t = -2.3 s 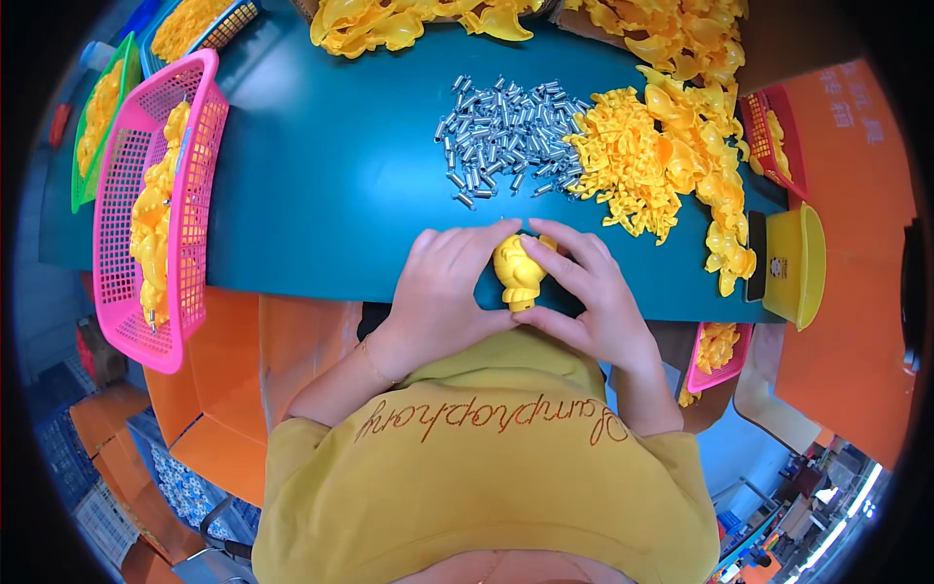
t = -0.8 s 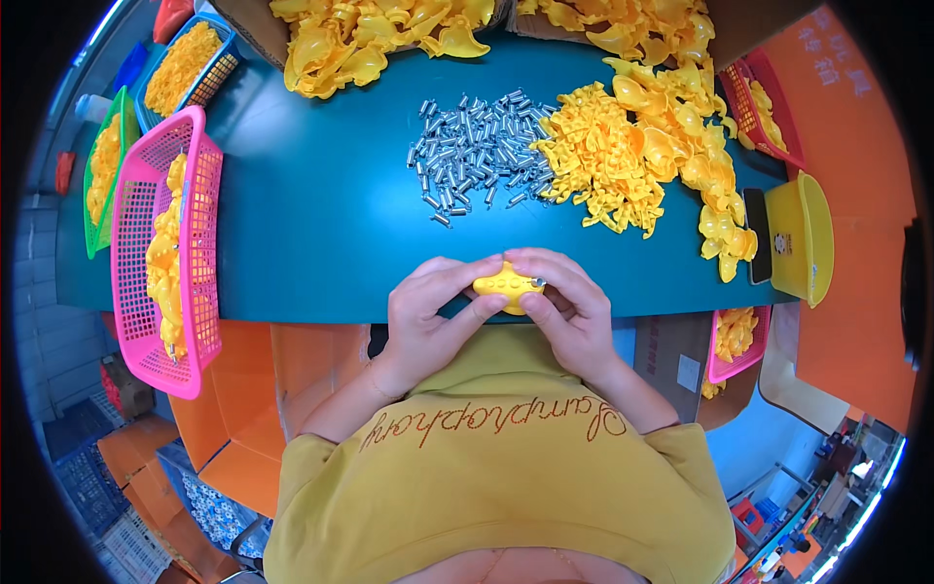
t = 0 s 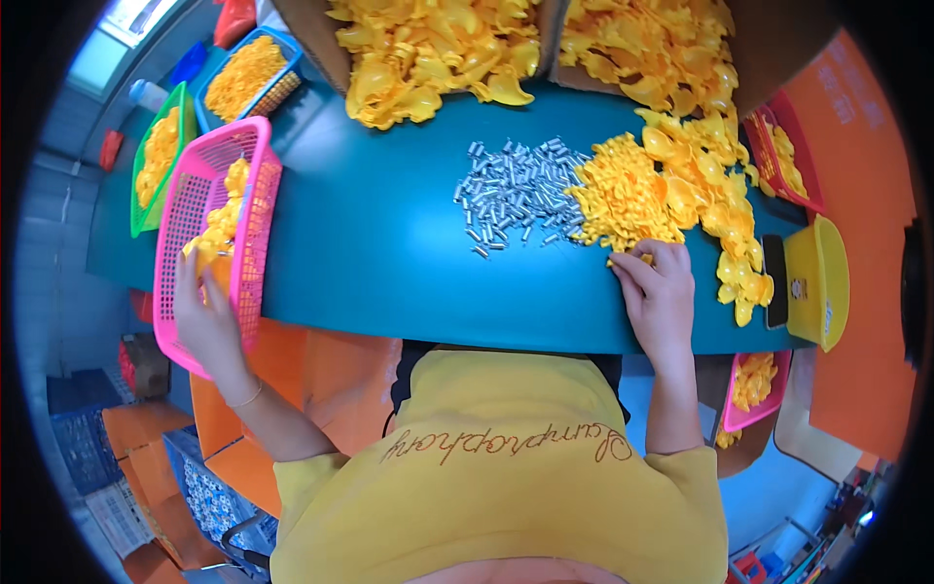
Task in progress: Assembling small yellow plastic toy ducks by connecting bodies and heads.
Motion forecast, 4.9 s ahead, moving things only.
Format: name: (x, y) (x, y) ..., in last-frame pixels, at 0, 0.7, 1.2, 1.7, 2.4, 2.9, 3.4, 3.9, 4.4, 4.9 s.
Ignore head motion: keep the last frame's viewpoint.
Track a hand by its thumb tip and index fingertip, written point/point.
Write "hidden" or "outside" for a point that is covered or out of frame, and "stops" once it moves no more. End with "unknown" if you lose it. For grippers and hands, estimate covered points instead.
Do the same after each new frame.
small yellow plastic insert: (616, 260) (575, 293) (582, 292) (564, 289) (539, 285) (535, 279) hidden hidden hidden hidden
bunch of yellow duck shells: (382, 102) (417, 114) (395, 167) (387, 166) stops
small metal cylinder: hidden hidden hidden hidden hidden hidden (540, 244) (540, 283) hidden hidden
left hand: (204, 268)/(189, 250) (420, 141)/(407, 103) (409, 151)/(400, 133) (491, 302)/(514, 282) (533, 347)/(523, 276) (537, 345)/(524, 272) (531, 348)/(521, 274) (529, 356)/(523, 258) (529, 357)/(524, 257) (532, 354)/(514, 254)
right hand: (620, 269)/(619, 258) (583, 297)/(582, 288) (588, 298)/(587, 289) (551, 319)/(551, 308) (552, 292)/(553, 284) (564, 304)/(550, 285) (558, 253)/(551, 239) (556, 290)/(537, 275) (550, 301)/(531, 288) (521, 292)/(515, 265)

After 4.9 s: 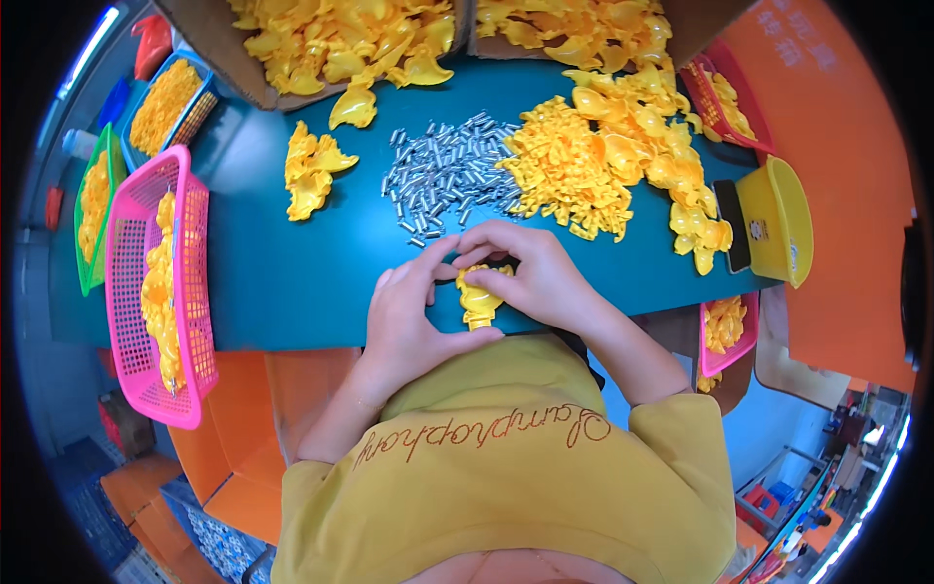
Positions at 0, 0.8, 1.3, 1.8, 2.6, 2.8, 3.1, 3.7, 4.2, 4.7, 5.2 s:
yellow duck half shell: (480, 296) (484, 293) (484, 297) (486, 296) (489, 295) (488, 296) (491, 295) (490, 287) (487, 299) (490, 298) (463, 285)
yellow duck belly piece: hidden hidden hidden (578, 257) (527, 298) (521, 302) (492, 291) (479, 290) (470, 299) (473, 298) hidden
yellow duck half shell: hidden hidden hidden hidden hidden hidden hidden hidden hidden (577, 51) (596, 166)
left hand: (492, 338)/(455, 239) (496, 335)/(475, 264) (494, 339)/(476, 260) (492, 339)/(474, 261) (497, 334)/(481, 264) (499, 331)/(481, 260) (501, 328)/(480, 260) (499, 324)/(481, 259) (488, 342)/(480, 262) (490, 338)/(484, 261) (477, 328)/(450, 251)
right hand: (469, 276)/(458, 250) (651, 140)/(655, 130) (574, 241)/(577, 228) (567, 265)/(577, 254) (518, 313)/(525, 293) (517, 324)/(520, 303) (500, 315)/(500, 301) (485, 311)/(491, 298) (558, 216)/(559, 203) (587, 47)/(588, 31) (564, 165)/(566, 135)

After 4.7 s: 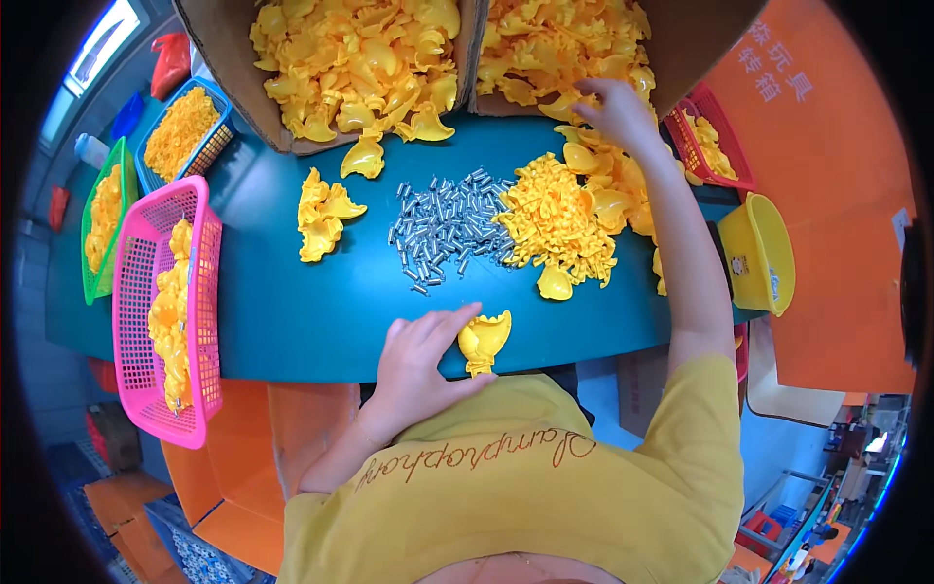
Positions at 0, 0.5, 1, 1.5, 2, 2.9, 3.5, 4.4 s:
yellow duck half shell: (485, 340) (459, 329) (437, 334) (458, 338) (470, 342) (475, 336) (474, 333) (485, 348)
yellow duck half shell: (566, 107) (580, 219) (499, 339) (509, 330) (481, 341) stops
left hand: (484, 378)/(479, 306) (472, 368)/(448, 298) (449, 372)/(423, 301) (469, 376)/(443, 300) (488, 377)/(468, 299) (486, 370)/(467, 297) (488, 367)/(464, 301) (493, 379)/(461, 303)
right hand: (575, 102)/(577, 86) (552, 219)/(553, 192) (502, 373)/(481, 306) (513, 381)/(498, 302) (488, 388)/(472, 328) (502, 370)/(484, 312) (505, 358)/(486, 314) (496, 378)/(491, 300)

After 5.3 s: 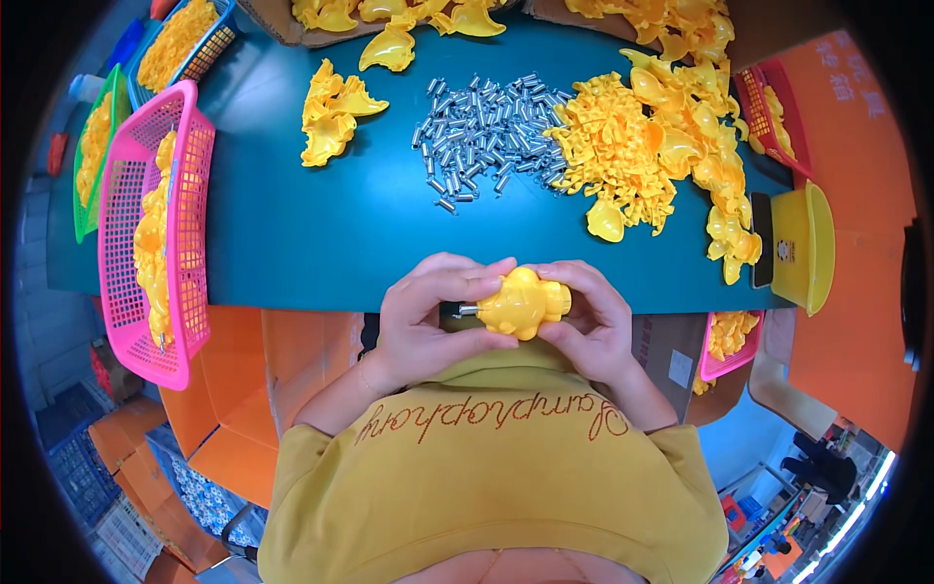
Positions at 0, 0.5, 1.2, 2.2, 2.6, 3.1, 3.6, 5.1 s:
yellow duck half shell: (521, 302) (510, 292) (221, 234) hidden hidden hidden hidden hidden
small metal cylinder: (467, 310) (548, 293) (217, 206) hidden hidden hidden hidden hidden
yellow duck belly piece: (606, 220) (606, 220) (606, 220) (567, 246) (528, 265) (516, 259) (507, 262) (493, 268)
yellow duck half shell: (521, 285) (510, 281) (226, 219) hidden hidden hidden hidden hidden
yellow duck half shell: hidden hidden hidden (353, 185) (514, 267) stops
left hand: (503, 346)/(497, 287) (498, 309)/(502, 259) (205, 256)/(184, 240) (324, 207)/(325, 192) (488, 290)/(507, 272) (504, 307)/(504, 229) (511, 303)/(511, 235) (500, 311)/(495, 236)
right hand: (536, 333)/(535, 268) (506, 314)/(506, 262) (567, 266)/(584, 233) (571, 266)/(570, 247) (522, 285)/(522, 257) (517, 278)/(519, 249) (509, 284)/(511, 249) (535, 272)/(544, 236)

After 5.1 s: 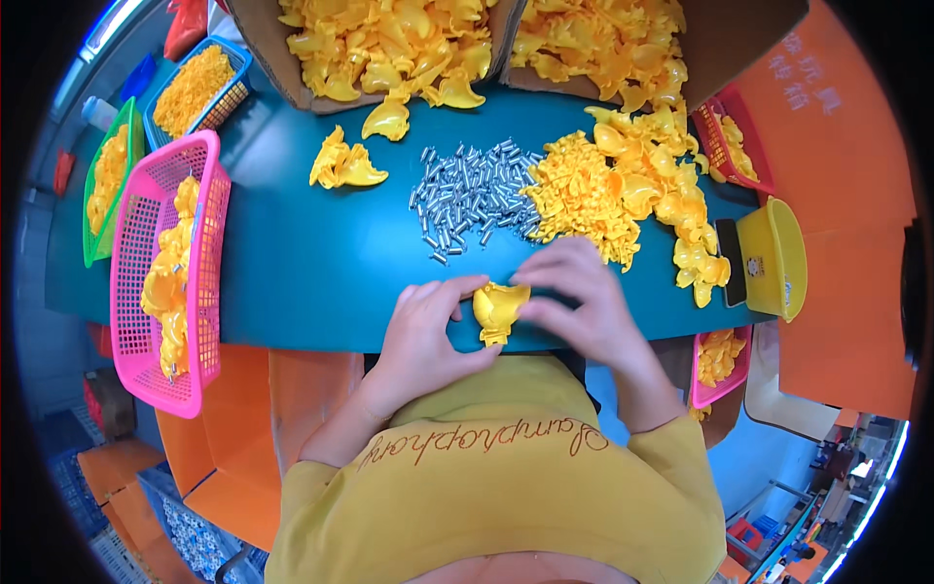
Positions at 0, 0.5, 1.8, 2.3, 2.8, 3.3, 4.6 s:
small yellow plastic insert: hidden hidden (537, 250) (499, 300) (501, 298) (501, 294) hidden
right hand: (520, 310)/(526, 279) (559, 85)/(552, 70) (536, 270)/(526, 245) (508, 315)/(511, 304) (516, 309)/(511, 301) (533, 319)/(512, 295) (504, 254)/(488, 244)

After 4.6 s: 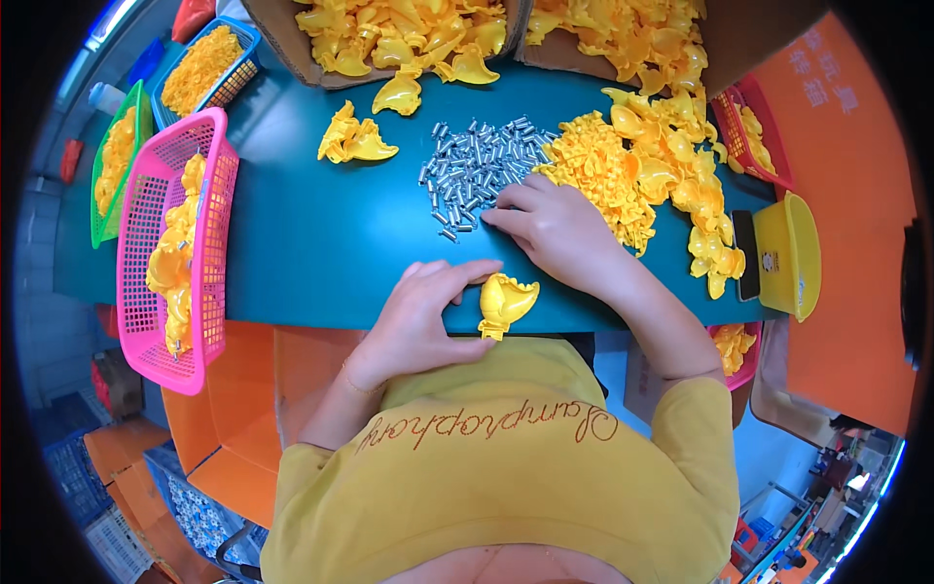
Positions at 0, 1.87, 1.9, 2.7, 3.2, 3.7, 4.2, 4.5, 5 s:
yellow duck half shell: (505, 304) (500, 304) (501, 305) (503, 300) (499, 289) stops
yellow duck half shell: hidden hidden hidden (590, 234) (571, 269) (520, 294) (505, 292) stops
small metal cylinder: (483, 216) (503, 269) (502, 269) hidden hidden hidden hidden hidden hidden
left hand: (486, 344)/(498, 270) (486, 343)/(491, 245) (486, 343)/(492, 245) (486, 339)/(500, 271) (489, 330)/(494, 259) (491, 330)/(494, 252) stops
right hand: (512, 232)/(495, 222) (514, 292)/(500, 270) (513, 295)/(500, 271) (598, 260)/(595, 247) (577, 293)/(591, 246) (521, 343)/(525, 274) (512, 342)/(505, 281) (512, 335)/(504, 274) (523, 333)/(517, 276)

